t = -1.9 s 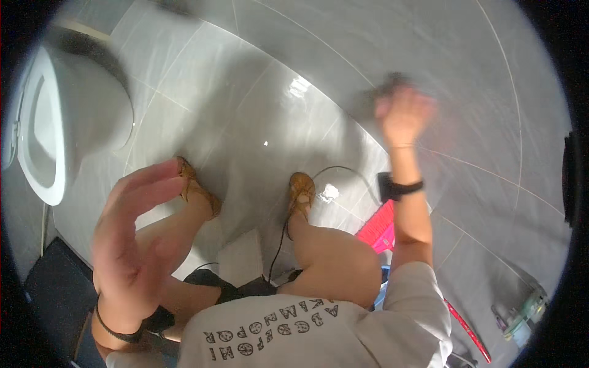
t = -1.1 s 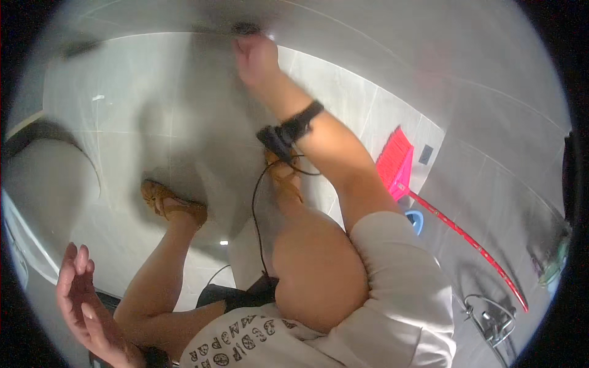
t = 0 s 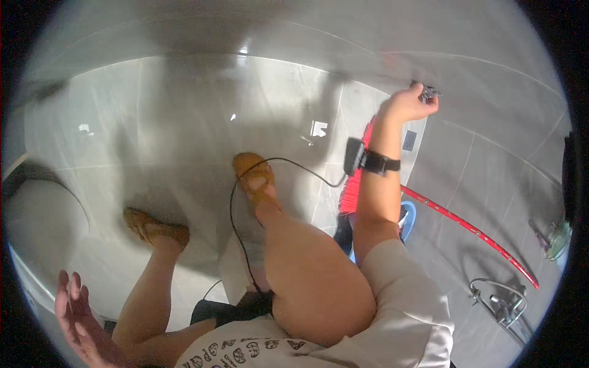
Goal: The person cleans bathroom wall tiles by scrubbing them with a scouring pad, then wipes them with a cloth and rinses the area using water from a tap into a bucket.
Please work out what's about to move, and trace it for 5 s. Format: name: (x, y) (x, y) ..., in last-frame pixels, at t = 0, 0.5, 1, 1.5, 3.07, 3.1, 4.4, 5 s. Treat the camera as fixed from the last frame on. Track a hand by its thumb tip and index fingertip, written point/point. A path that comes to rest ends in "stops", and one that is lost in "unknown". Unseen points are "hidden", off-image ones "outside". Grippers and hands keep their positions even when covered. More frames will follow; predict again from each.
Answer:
steel wool scouring pad: (427, 93) (414, 53) (425, 91) (371, 67) (418, 92) (398, 87) hidden (468, 229)
left hand: (73, 322)/(61, 283) (71, 310)/(67, 270) (68, 298)/(58, 264) (66, 278)/(66, 250) (58, 278)/(57, 248) (56, 280)/(54, 248) unknown
right hand: (411, 76)/(426, 83) (363, 39)/(432, 51) (439, 93)/(431, 74) (361, 71)/(385, 69) (427, 95)/(418, 85) (401, 83)/(397, 79) unknown

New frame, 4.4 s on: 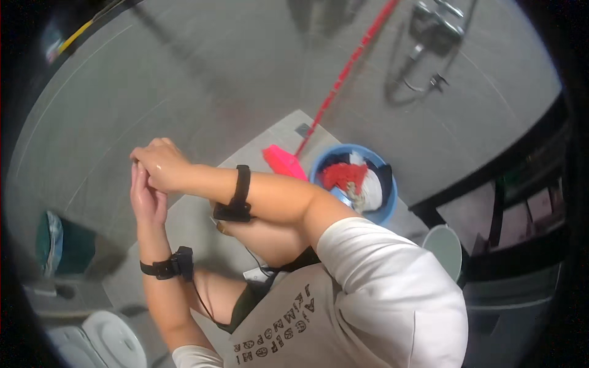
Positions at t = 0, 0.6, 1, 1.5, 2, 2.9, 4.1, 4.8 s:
steel wool scouring pad: hidden (202, 132) (210, 140) (231, 136) (220, 134) (200, 130) (183, 83) hidden
left hand: (139, 158)/(147, 146) (199, 121)/(200, 117) (208, 129)/(207, 124) (223, 127)/(223, 123) (205, 122)/(212, 125) (187, 126)/(195, 119) (142, 169)/(145, 164) (135, 180)/(136, 172)
right hand: (147, 171)/(139, 154) (401, 116)/(394, 112) (393, 106)/(386, 100) (256, 106)/(245, 111) (384, 112)/(379, 109) (201, 129)/(204, 121) (181, 82)/(183, 71) (136, 116)/(130, 115)

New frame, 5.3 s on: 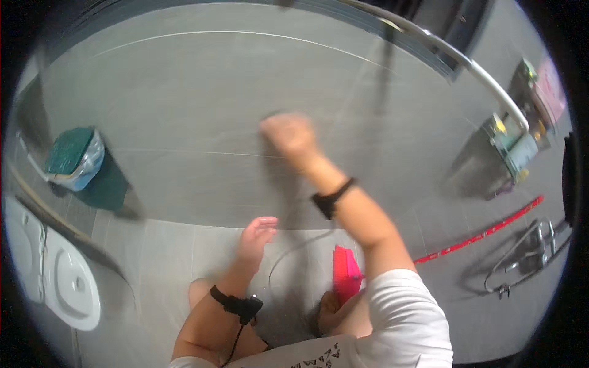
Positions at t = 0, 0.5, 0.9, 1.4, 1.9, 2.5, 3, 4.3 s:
steel wool scouring pad: hidden (171, 115) (182, 77) (207, 20) (200, 43) (194, 71) hidden (247, 162)
left hand: (271, 229)/(274, 218) (258, 216)/(260, 208) (235, 218)/(237, 209) (244, 212)/(246, 204) (257, 217)/(258, 207) (218, 222)/(220, 215) (198, 227)/(196, 217) (204, 228)/(206, 220)
right hand: (276, 129)/(271, 124) (181, 132)/(167, 118) (243, 57)/(225, 32) (241, 32)/(215, 13) (157, 60)/(137, 33) (186, 89)/(190, 50) (279, 224)/(266, 220) (245, 171)/(240, 157)

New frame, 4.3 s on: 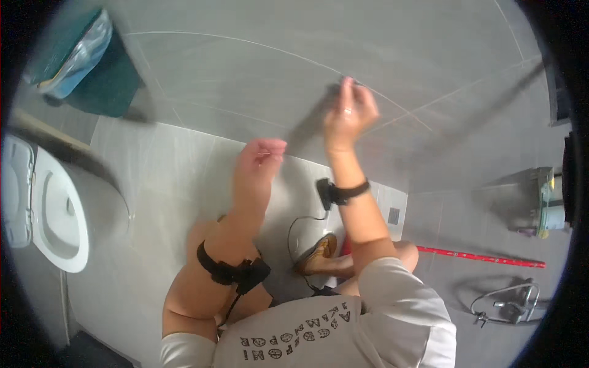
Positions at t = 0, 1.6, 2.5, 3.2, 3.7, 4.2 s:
steel wool scouring pad: (351, 84) (313, 145) hidden hidden (280, 0) hidden
left hand: (277, 154)/(281, 143) (266, 141)/(266, 132) (285, 133)/(284, 125) (281, 137)/(282, 129) (292, 139)/(294, 127) (240, 137)/(242, 125)
right hand: (341, 93)/(347, 75) (332, 137)/(328, 135) (482, 137)/(485, 131) (487, 88)/(514, 81) (283, 53)/(275, 7) outside

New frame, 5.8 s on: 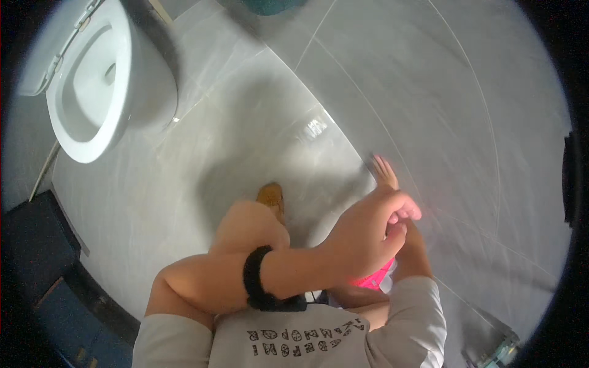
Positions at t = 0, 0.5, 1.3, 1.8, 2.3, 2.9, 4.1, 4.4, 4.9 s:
steel wool scouring pad: (374, 159) (379, 163) (388, 169) (323, 81) (329, 83) (339, 87) (481, 250) (410, 255) (395, 213)
left hand: (402, 227)/(416, 212) (367, 201)/(380, 178) (274, 126)/(287, 96) (275, 84)/(268, 59) (314, 100)/(302, 70) (289, 137)/(288, 103) (400, 189)/(410, 170) (428, 249)/(427, 245) (410, 212)/(409, 212)
right hand: (377, 173)/(375, 157) (342, 145)/(337, 129) (396, 180)/(389, 163) (313, 102)/(307, 86) (308, 77)/(308, 60) (343, 110)/(340, 89) (478, 248)/(488, 254) (419, 256)/(430, 242) (366, 337)/(370, 333)

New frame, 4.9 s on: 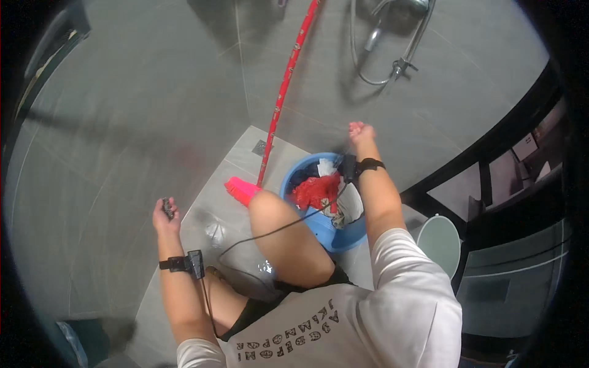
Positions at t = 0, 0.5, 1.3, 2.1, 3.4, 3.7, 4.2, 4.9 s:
steel wool scouring pad: (168, 209) (172, 197) hidden hidden (131, 184) (83, 265) (107, 259) (64, 290)
left hand: (159, 197)/(163, 195) (166, 188)/(168, 184) (89, 168)/(90, 147) (127, 170)/(134, 147) (125, 194)/(117, 178) (81, 249)/(73, 270) (109, 244)/(101, 264) (64, 280)/(63, 294)
right hand: (365, 122)/(358, 119) (372, 116)/(365, 111) (199, 163)/(195, 164) (189, 174)/(186, 174) (191, 178)/(188, 179) (194, 173)/(192, 173) (192, 175)/(194, 174) (195, 164)/(197, 165)

